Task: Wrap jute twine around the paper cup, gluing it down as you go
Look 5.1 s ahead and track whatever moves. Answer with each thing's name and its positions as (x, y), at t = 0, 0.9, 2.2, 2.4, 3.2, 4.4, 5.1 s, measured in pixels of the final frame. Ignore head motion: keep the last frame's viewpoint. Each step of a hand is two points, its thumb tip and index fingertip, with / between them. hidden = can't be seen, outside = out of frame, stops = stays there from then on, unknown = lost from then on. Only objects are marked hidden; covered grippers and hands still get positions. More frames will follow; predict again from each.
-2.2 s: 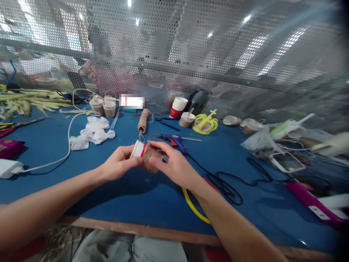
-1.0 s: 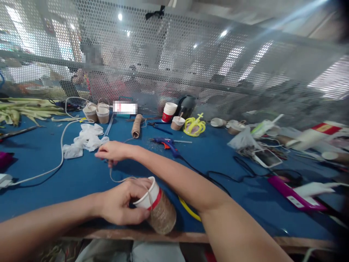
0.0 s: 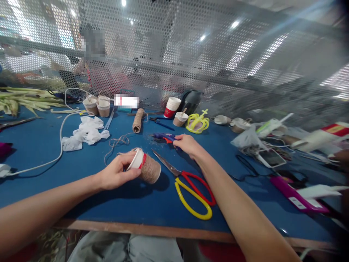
twine-wrapped paper cup with red stripe: (146, 166) (140, 155) (140, 157) (141, 158) (142, 159) stops
blue hot glue gun: (167, 138) (174, 154) (174, 160) (177, 157) (179, 160) (181, 159) (180, 154)
left hand: (142, 170)/(141, 173) (138, 158)/(142, 159) (137, 162)/(140, 166) (137, 163)/(138, 168) (137, 166)/(138, 171) stops
right hand: (172, 143)/(172, 144) (166, 165)/(172, 173) (169, 166)/(167, 171) (170, 164)/(168, 171) (172, 171)/(168, 173) (172, 169)/(176, 179) (171, 164)/(181, 176)

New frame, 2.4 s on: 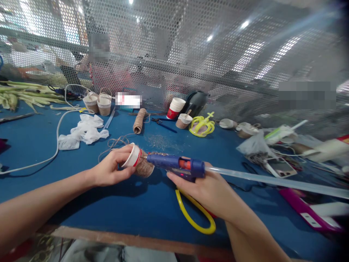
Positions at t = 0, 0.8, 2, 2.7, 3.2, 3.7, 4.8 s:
blue hot glue gun: (179, 164) (182, 168) (184, 167) (183, 161) (186, 163) (182, 171) (183, 162)
left hand: (135, 168)/(136, 173) (135, 170)/(136, 176) (135, 172)/(135, 178) (135, 172)/(133, 177) (134, 174)/(133, 180) (135, 170)/(138, 175) (135, 174)/(134, 178)
right hand: (171, 171)/(169, 178) (173, 179)/(168, 180) (173, 177)/(177, 187) (172, 171)/(182, 184) (173, 171)/(188, 187) (174, 185)/(169, 184) (172, 171)/(177, 180)

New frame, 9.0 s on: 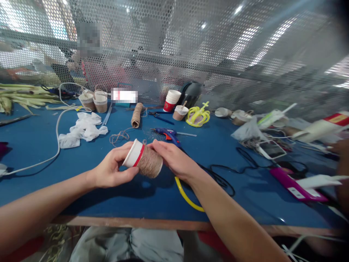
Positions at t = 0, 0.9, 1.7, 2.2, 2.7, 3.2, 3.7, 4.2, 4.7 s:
twine-wrapped paper cup with red stripe: (145, 159) (142, 149) (141, 150) (142, 152) (140, 148) stops
blue hot glue gun: (168, 134) (168, 134) (168, 134) (169, 132) (177, 134) (170, 149) (169, 152) stops
loose strand of jute twine: (124, 136) (117, 137) stops
left hand: (138, 169)/(138, 171) (141, 159)/(144, 152) (138, 156)/(144, 153) (137, 158)/(144, 156) (135, 155)/(139, 157) (134, 152)/(142, 151) (135, 153)/(142, 154) stops
right hand: (151, 142)/(145, 152) (143, 162)/(146, 142) (158, 143)/(160, 131) (168, 135)/(170, 133) (169, 146)/(169, 147) (164, 158)/(164, 161) stops

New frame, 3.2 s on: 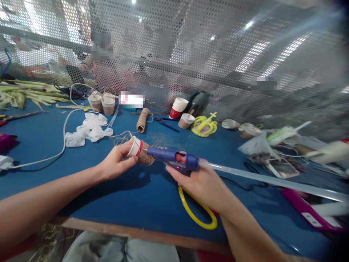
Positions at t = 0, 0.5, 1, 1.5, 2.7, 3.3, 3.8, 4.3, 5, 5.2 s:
twine-wrapped paper cup with red stripe: (141, 151) (141, 152) (141, 152) (142, 153) (143, 154) stops
blue hot glue gun: (176, 158) (175, 161) (176, 161) (176, 162) (182, 161) (186, 162) (188, 160) (187, 160) (184, 162) (184, 162)
left hand: (138, 157)/(146, 157) (139, 158)/(146, 160) (139, 159)/(145, 161) (139, 160)/(146, 162) (138, 162)/(144, 164) stops
right hand: (169, 166)/(169, 170) (171, 166)/(167, 170) (171, 168)/(168, 171) (172, 168)/(168, 171) (174, 170)/(174, 173) (178, 169)/(177, 170) (179, 169)/(186, 185) (182, 167)/(177, 172) (177, 170)/(180, 179) (179, 168)/(177, 176)

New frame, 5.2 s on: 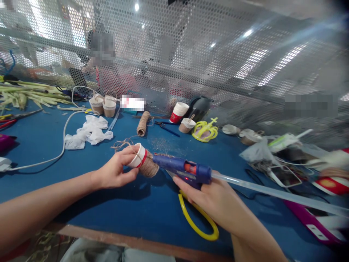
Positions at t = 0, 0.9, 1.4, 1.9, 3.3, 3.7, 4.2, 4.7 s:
blue hot glue gun: (184, 168) (179, 173) (187, 164) (187, 164) (187, 166) (184, 173) (188, 169) (187, 153)
right hand: (179, 175)/(177, 183) (175, 180)/(173, 184) (179, 173)/(193, 193) (179, 173)/(192, 193) (179, 175)/(183, 186) (177, 181)/(176, 188) (179, 178)/(183, 188) (177, 164)/(183, 173)

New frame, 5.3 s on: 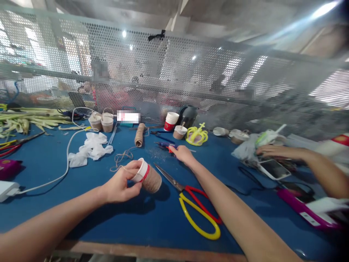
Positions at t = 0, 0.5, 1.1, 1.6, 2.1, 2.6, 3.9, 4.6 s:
twine-wrapped paper cup with red stripe: (148, 176) (149, 186) (149, 178) (150, 180) (150, 182) (149, 182) (148, 182) (147, 178)
loose strand of jute twine: (123, 158) (123, 158) (139, 153) (137, 155) (137, 156) (135, 157) (132, 158) (131, 158)
left hand: (140, 183)/(143, 188) (139, 185)/(137, 190) (143, 182)/(146, 184) (142, 186)/(147, 188) (143, 189)/(147, 191) (142, 191)/(145, 192) (150, 185)/(149, 185) (145, 184)/(148, 181)
right hand: (169, 146)/(175, 153) (128, 178)/(135, 172) (153, 157)/(154, 159) (150, 159)/(153, 162) (151, 162)/(153, 165) (152, 161)/(152, 167) (149, 166)/(150, 170) (149, 163)/(147, 163)

